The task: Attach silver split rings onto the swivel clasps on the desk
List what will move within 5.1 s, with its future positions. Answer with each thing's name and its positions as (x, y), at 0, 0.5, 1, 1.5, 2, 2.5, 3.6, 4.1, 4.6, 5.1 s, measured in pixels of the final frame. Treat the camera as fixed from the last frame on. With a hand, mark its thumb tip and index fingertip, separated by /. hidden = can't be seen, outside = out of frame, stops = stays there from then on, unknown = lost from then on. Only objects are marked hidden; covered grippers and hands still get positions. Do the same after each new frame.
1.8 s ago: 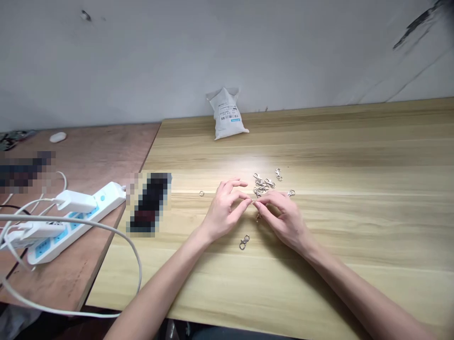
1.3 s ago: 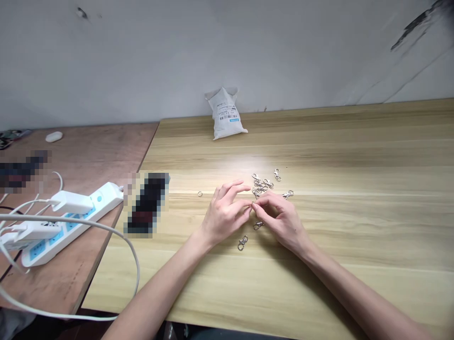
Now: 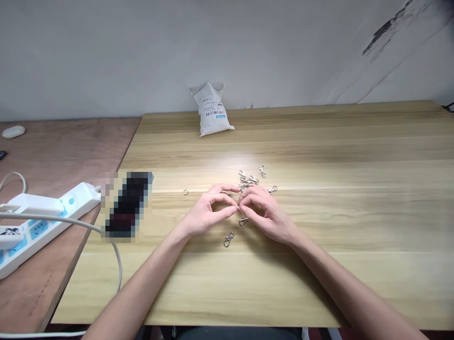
small silver split ring: (238, 208) (237, 209) (239, 205) (238, 204) (239, 206) (227, 197) (230, 206) (231, 207) (232, 209) (227, 204)
silver swivel clasp: (243, 221) (243, 221) (243, 221) (243, 221) (243, 221) (243, 221) hidden hidden (250, 212) (239, 206)
left hand: (237, 209)/(239, 212) (236, 211)/(237, 213) (237, 207)/(237, 209) (236, 207)/(238, 210) (234, 208)/(238, 210) (222, 200)/(226, 201) (226, 207)/(229, 208) (226, 208)/(230, 209) (227, 209)/(230, 209) (223, 205)/(226, 206)
right hand: (242, 206)/(243, 214) (241, 206)/(240, 213) (244, 202)/(242, 209) (243, 204)/(237, 206) (246, 205)/(242, 209) (248, 214)/(244, 210) (261, 216)/(258, 220) (270, 222)/(266, 227) (261, 211)/(266, 221) (246, 208)/(246, 209)

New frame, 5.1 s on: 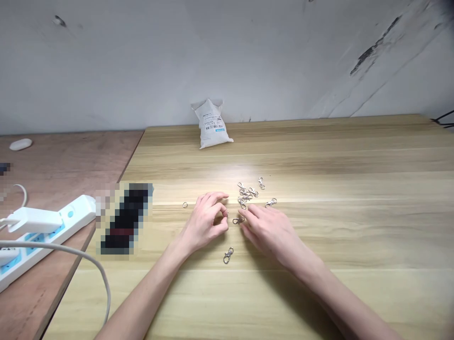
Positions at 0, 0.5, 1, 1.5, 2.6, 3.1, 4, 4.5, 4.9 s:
small silver split ring: (227, 217) (229, 220) (230, 212) (231, 211) (233, 209) (228, 212) (232, 211) stops
silver swivel clasp: (238, 220) (235, 224) (233, 212) (234, 212) (236, 209) (232, 213) (235, 212) stops
left hand: (223, 218)/(226, 219) (224, 221)/(227, 222) (227, 216)/(229, 217) (227, 214)/(229, 216) (229, 210)/(230, 211) (229, 216)/(228, 211) (232, 213)/(232, 210) (230, 210)/(233, 208) (228, 209)/(232, 212)
right hand: (246, 221)/(246, 222) (239, 224)/(238, 230) (237, 214)/(236, 219) (237, 212)/(238, 218) (236, 212)/(236, 216) (235, 216)/(239, 221) (241, 212)/(245, 218) stops

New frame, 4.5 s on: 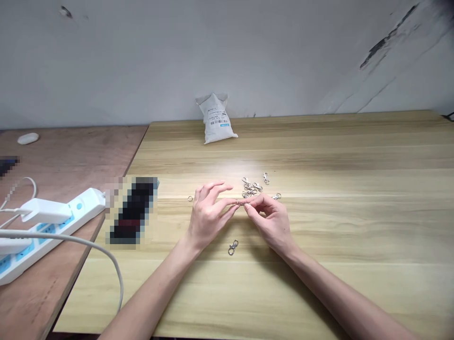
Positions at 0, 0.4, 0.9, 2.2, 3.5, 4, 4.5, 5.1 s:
right hand: (246, 205)/(250, 212) (244, 205)/(248, 212) (243, 207)/(245, 213) (243, 209)/(246, 218) (240, 210)/(244, 220) stops

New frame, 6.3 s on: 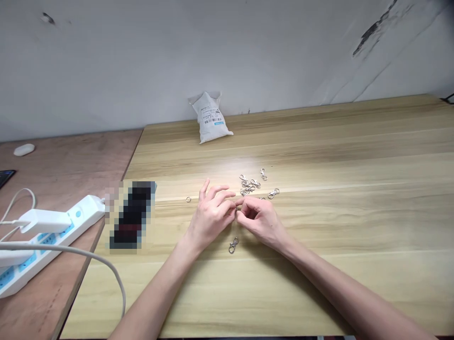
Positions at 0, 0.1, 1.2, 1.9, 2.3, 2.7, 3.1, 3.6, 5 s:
right hand: (240, 214)/(247, 222) (241, 214)/(250, 222) (240, 207)/(236, 208) (240, 210)/(236, 211) (239, 208)/(234, 209) (239, 208)/(235, 209) (239, 209)/(232, 210) (238, 211)/(232, 212) (240, 206)/(240, 209)

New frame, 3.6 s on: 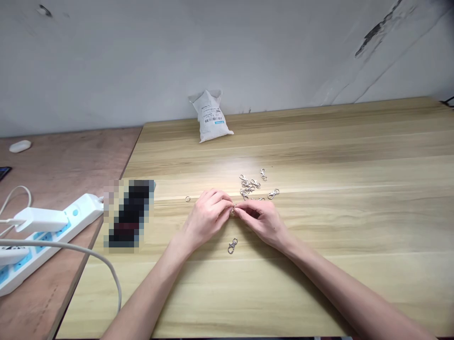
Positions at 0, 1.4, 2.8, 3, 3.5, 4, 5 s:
small silver split ring: (233, 206) (232, 204) (236, 202) (236, 203) (234, 207) (232, 214) (230, 217)
silver swivel clasp: (233, 212) (236, 204) (239, 203) (238, 204) (237, 208) (236, 214) (234, 218)
left hand: (231, 207)/(234, 209) (227, 203)/(230, 207) (233, 202)/(235, 204) (231, 203)/(233, 204) (232, 208)/(229, 208) (232, 217)/(232, 215) (229, 219)/(227, 223)
right hand: (237, 211)/(232, 212) (239, 206)/(239, 209) (241, 206)/(242, 212) (240, 206)/(242, 213) (238, 208)/(240, 215) (238, 216)/(244, 224) (240, 222)/(237, 226)

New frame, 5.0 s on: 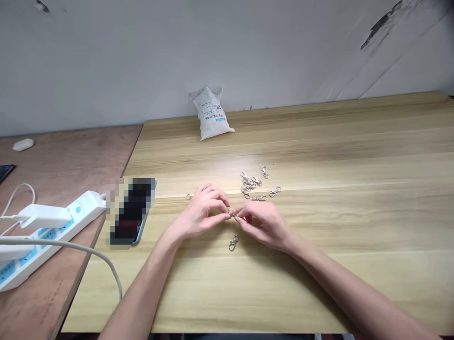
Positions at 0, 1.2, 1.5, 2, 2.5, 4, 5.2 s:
small silver split ring: (231, 214) (234, 201) (233, 207) (236, 209) (242, 214) (240, 207) (242, 217)
silver swivel clasp: (235, 215) (238, 201) (237, 208) (240, 210) (245, 214) (242, 209) (244, 219)
left hand: (230, 216)/(228, 220) (232, 204)/(234, 205) (231, 208)/(231, 208) (234, 209)/(235, 211) (241, 214)/(243, 215) (238, 211)/(240, 209) (241, 219)/(242, 219)
right hand: (240, 220)/(238, 224) (247, 208)/(237, 205) (244, 210)/(238, 210) (239, 214)/(234, 216) (241, 218)/(243, 223) (244, 208)/(247, 222) (239, 220)/(254, 232)

